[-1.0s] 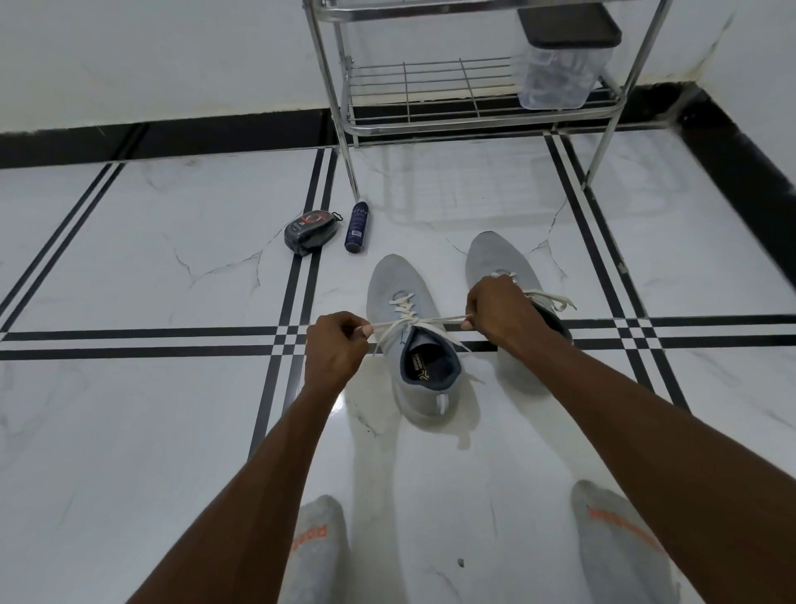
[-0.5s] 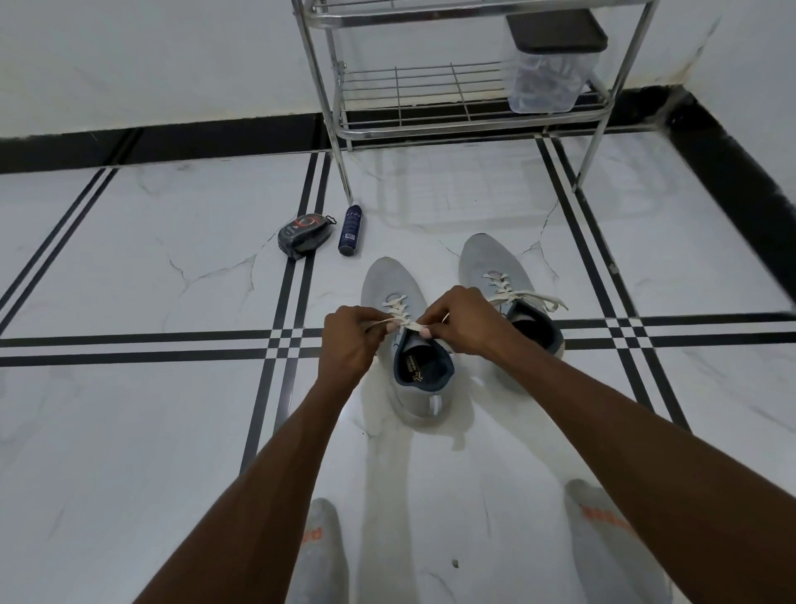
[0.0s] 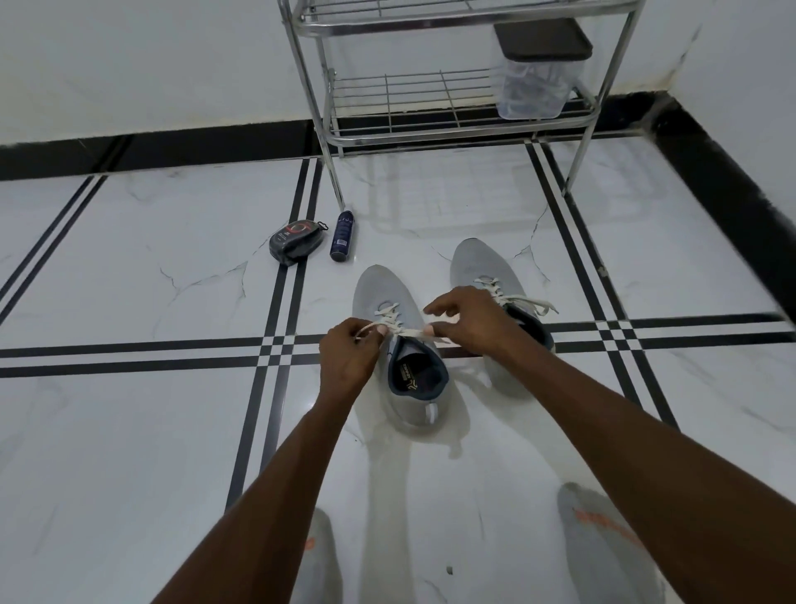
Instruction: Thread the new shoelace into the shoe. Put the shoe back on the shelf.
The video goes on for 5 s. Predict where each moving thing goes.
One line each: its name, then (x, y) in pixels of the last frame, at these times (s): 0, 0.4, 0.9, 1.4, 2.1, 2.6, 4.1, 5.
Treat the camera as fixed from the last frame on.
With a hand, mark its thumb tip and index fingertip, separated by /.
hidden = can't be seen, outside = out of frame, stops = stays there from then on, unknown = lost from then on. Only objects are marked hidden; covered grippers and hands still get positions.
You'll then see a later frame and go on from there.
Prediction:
grey sneaker with white laces: (399, 349) (399, 347) (401, 321) (390, 250) (378, 162) (378, 59) (386, 16) (386, 16)
grey sneaker with white laces: (500, 314) (500, 319) (465, 305) (468, 235) (467, 104) outside outside outside
black and orange shoe shine sponge: (296, 242) (296, 242) (296, 242) (296, 242) (296, 242) (296, 242) (296, 242) (248, 172)
dark blue spray bottle: (342, 234) (342, 234) (342, 234) (342, 234) (342, 234) (342, 234) (342, 234) (314, 202)
left hand: (385, 325)/(377, 329) (417, 365)/(378, 338) (396, 326)/(393, 330) (382, 237)/(372, 232) (352, 59)/(337, 62) outside (269, 89)/(274, 99) (264, 164)/(247, 171)
right hand: (429, 329)/(428, 315) (508, 345)/(525, 324) (491, 325)/(484, 317) (498, 255)/(487, 236) (510, 83)/(498, 74) outside (365, 91)/(363, 93) (303, 206)/(320, 204)

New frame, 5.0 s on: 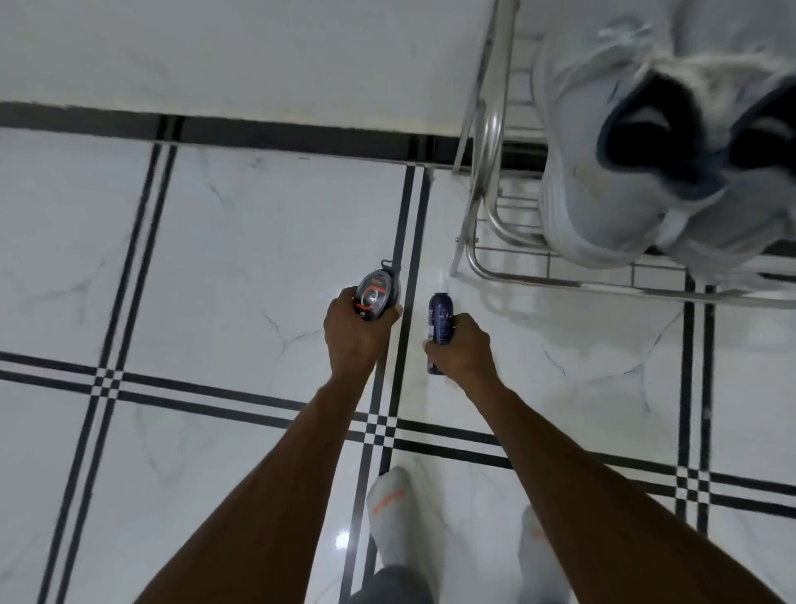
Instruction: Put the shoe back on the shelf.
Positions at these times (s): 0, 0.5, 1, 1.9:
black and orange shoe shine sponge: (374, 295) outside hidden hidden
dark blue spray bottle: (439, 326) (322, 24) hidden hidden
left hand: (399, 308)/(375, 299) outside unknown
right hand: (431, 345)/(446, 332) (297, 93)/(329, 33) unknown

